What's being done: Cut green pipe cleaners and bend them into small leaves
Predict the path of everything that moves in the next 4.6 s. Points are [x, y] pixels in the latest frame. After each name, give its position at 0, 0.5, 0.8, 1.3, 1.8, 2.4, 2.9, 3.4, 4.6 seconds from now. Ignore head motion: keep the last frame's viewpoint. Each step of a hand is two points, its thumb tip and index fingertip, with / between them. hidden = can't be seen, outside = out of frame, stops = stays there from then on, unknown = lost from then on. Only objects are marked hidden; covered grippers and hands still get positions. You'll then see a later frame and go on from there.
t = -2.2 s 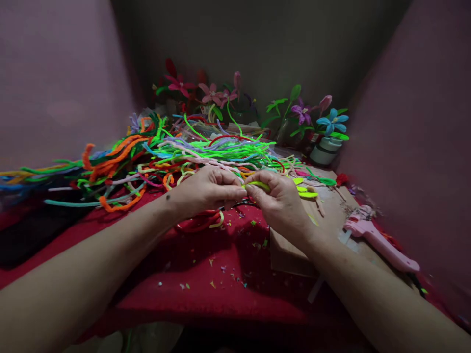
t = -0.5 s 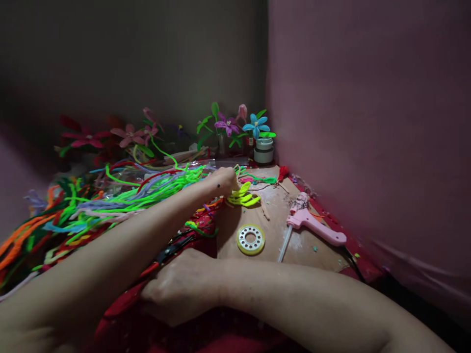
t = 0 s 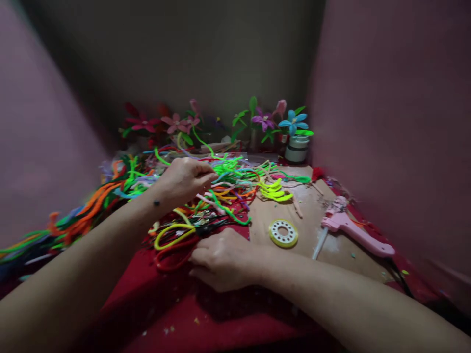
bunch of green and pastel pipe cleaners: [221, 172] [221, 172] [208, 179] [211, 176] [206, 170] [205, 171] [213, 184] [206, 188] [195, 185]
left hand: [219, 178]/[213, 189] [157, 190]/[163, 189] [172, 199]/[174, 192] [184, 188]/[186, 180] [184, 177]/[184, 181] [183, 177]/[181, 181] [193, 208]/[191, 191] [186, 213]/[190, 197] [179, 208]/[181, 189]
right hand: [193, 275]/[200, 271] [195, 273]/[204, 277] [194, 271]/[202, 276] [195, 272]/[205, 275] [195, 270]/[204, 273] [196, 269]/[206, 273] [196, 267]/[204, 274] [210, 189]/[220, 211] [155, 61]/[150, 58]

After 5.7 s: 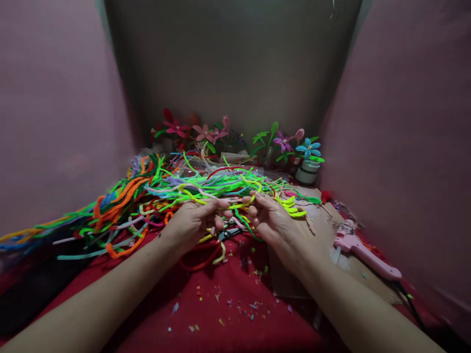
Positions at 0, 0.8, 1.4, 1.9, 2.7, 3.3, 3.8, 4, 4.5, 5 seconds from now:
long neon yellow-green pipe cleaner: [250, 199] [254, 201] [259, 197] [263, 195] [268, 177] [294, 181] [278, 185] [280, 191] [279, 191] [284, 191]
left hand: [220, 201]/[229, 207] [203, 189]/[204, 193] [206, 197]/[207, 205] [212, 199]/[214, 210] [209, 213]/[218, 207] [235, 219]/[235, 226] [229, 226]/[226, 231] [226, 224]/[225, 227] [210, 241]/[204, 244] [201, 242]/[196, 243]
right hand: [255, 194]/[257, 194] [268, 188]/[269, 188] [279, 182]/[284, 182] [283, 176]/[288, 182] [273, 178]/[262, 183] [248, 202]/[249, 205] [241, 211]/[248, 209] [240, 212]/[246, 210] [247, 206]/[251, 206] [253, 204]/[257, 202]

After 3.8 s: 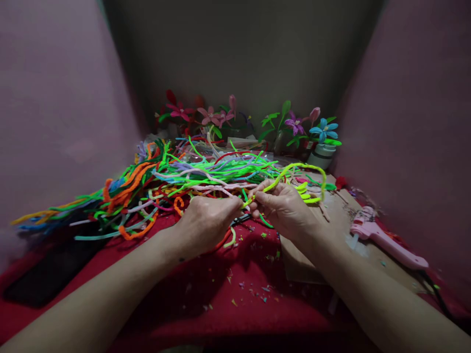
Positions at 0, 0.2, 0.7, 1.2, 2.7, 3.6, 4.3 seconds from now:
long neon yellow-green pipe cleaner: [294, 166] [296, 172] [294, 172] [300, 172] [317, 172] stops
red and yellow handled scissors: [224, 232] [224, 232] [218, 230] [217, 228] [231, 198] [231, 198] [233, 203]
left hand: [239, 209]/[235, 215] [235, 208]/[234, 212] [219, 225]/[213, 228] [210, 226]/[205, 226] [217, 203]/[211, 207] [218, 204]/[213, 209] [220, 205]/[216, 215]
right hand: [253, 193]/[259, 193] [252, 195]/[257, 193] [258, 190]/[263, 189] [265, 187]/[269, 185] [271, 181]/[278, 177] stops

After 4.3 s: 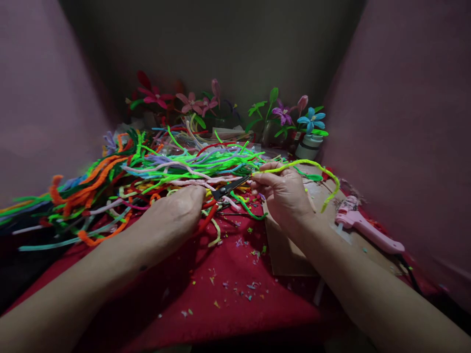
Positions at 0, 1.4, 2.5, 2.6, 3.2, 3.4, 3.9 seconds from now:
left hand: [200, 202]/[196, 213] [197, 207]/[203, 214] [206, 215]/[209, 219] [207, 214]/[209, 220] [211, 220]/[208, 226] [211, 217]/[208, 226] [205, 215]/[209, 221]
right hand: [256, 175]/[266, 169] [258, 180]/[266, 173] [254, 181]/[264, 167] stops

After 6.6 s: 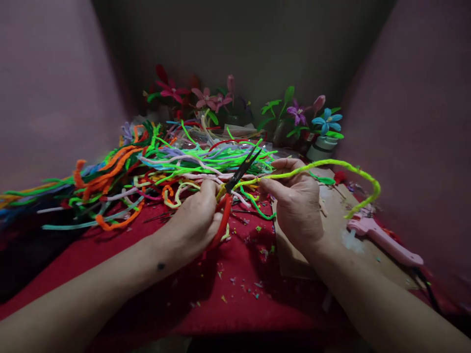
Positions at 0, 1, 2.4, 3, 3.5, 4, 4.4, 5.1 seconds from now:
long neon yellow-green pipe cleaner: [316, 164] [312, 164] [295, 163] [286, 166] [284, 154] [291, 149] [289, 154] [295, 153]
red and yellow handled scissors: hidden [234, 198] [217, 195] [209, 232] stops
right hand: [262, 180]/[276, 167] [264, 178]/[279, 165] [263, 181]/[271, 172] [245, 194]/[245, 193] [253, 177]/[253, 187] [258, 172]/[256, 182] [262, 167]/[261, 176] [263, 170]/[260, 174]

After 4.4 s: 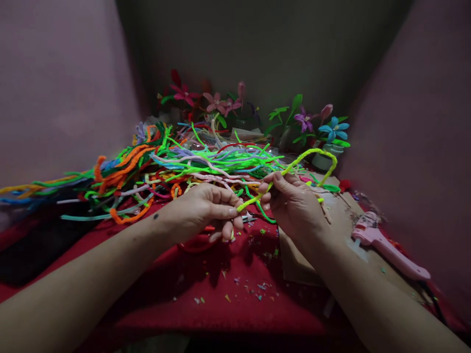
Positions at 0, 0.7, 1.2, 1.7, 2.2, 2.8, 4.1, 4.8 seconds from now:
long neon yellow-green pipe cleaner: [298, 160] [304, 159] [335, 187] [369, 231] [330, 204] [357, 228] [338, 199] [267, 174]
left hand: [244, 213]/[242, 222] [245, 208]/[243, 218] [240, 206]/[243, 210] [240, 205]/[242, 213] [240, 206]/[239, 206] [243, 206]/[240, 207] [243, 213]/[239, 216] [229, 222]/[225, 231]
right hand: [272, 171]/[269, 180] [272, 174]/[268, 177] [243, 199]/[241, 205] [243, 206]/[240, 205] [246, 201]/[244, 203] [248, 201]/[246, 202] [248, 199]/[249, 205] [247, 199]/[254, 207]

